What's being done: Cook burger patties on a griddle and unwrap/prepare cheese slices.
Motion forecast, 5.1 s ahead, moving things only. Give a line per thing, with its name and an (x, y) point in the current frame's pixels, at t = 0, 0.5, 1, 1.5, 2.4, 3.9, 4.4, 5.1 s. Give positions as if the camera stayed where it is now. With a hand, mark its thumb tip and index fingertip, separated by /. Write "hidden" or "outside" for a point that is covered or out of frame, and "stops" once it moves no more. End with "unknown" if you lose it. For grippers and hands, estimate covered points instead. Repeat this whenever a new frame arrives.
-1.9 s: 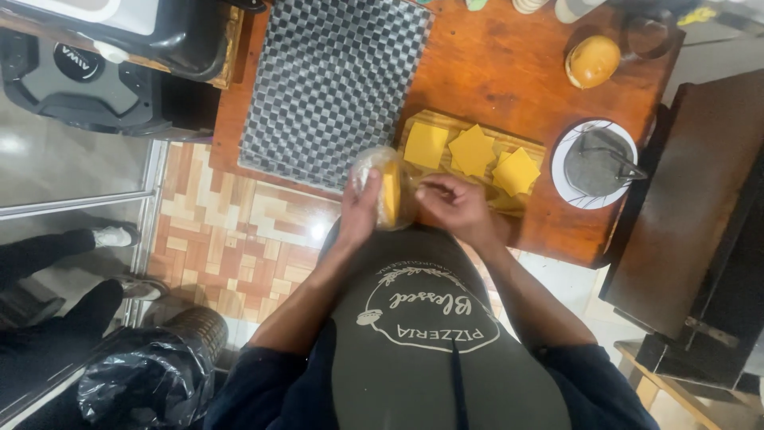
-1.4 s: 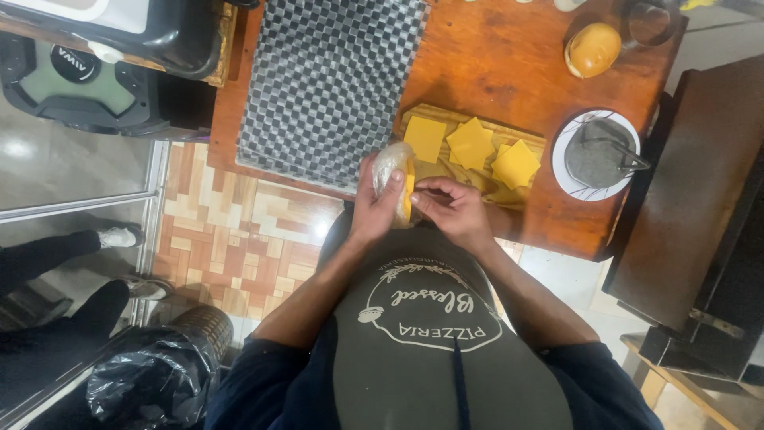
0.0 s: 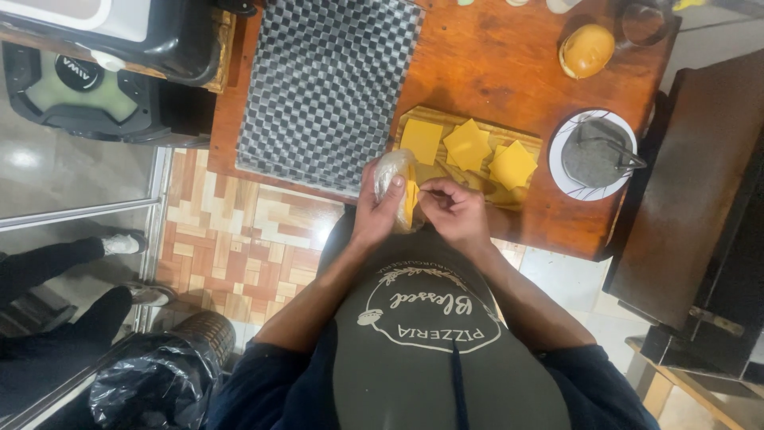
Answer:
plastic bag of cheese slices: (398, 190) (397, 190) (396, 190) (344, 180) (324, 186) (325, 187) (360, 185) (418, 191)
yellow cheese slice: (414, 196) (415, 195) (419, 191) (442, 153) (413, 133) stops
left hand: (401, 178)/(399, 160) (397, 178)/(397, 160) (391, 178)/(392, 159) (310, 167)/(329, 152) (285, 176)/(305, 162) (289, 176)/(307, 161) (333, 166)/(347, 157) (418, 177)/(422, 161)
right hand: (424, 197)/(423, 190) (426, 198)/(425, 190) (427, 190)/(426, 186) (454, 160)/(454, 152) (424, 131)/(424, 125) (435, 107)/(437, 95) (455, 173)/(455, 168) (433, 206)/(435, 196)

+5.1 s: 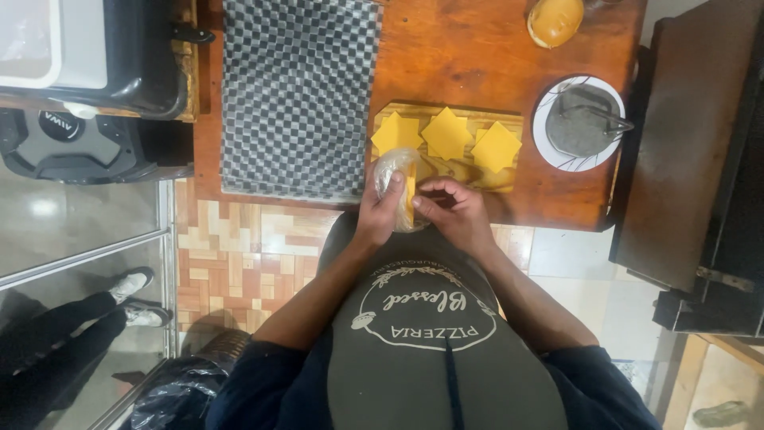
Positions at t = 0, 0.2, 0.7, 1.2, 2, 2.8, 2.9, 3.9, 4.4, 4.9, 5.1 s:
left hand: (396, 175)/(400, 158) (399, 175)/(403, 159) (404, 175)/(406, 158) (406, 178)/(407, 159) (407, 181)/(406, 159) (403, 180)/(403, 160) (403, 180)/(403, 160) (397, 179)/(400, 161) (411, 192)/(412, 166) (411, 190)/(416, 172) (400, 181)/(397, 166)
right hand: (417, 202)/(419, 191) (421, 202)/(420, 192) (426, 198)/(424, 191) (424, 195)/(424, 189) (427, 192)/(425, 190) (424, 196)/(423, 191) (424, 197)/(423, 191) (422, 196)/(425, 184) (432, 194)/(433, 177) (429, 199)/(428, 185) (429, 206)/(432, 198)

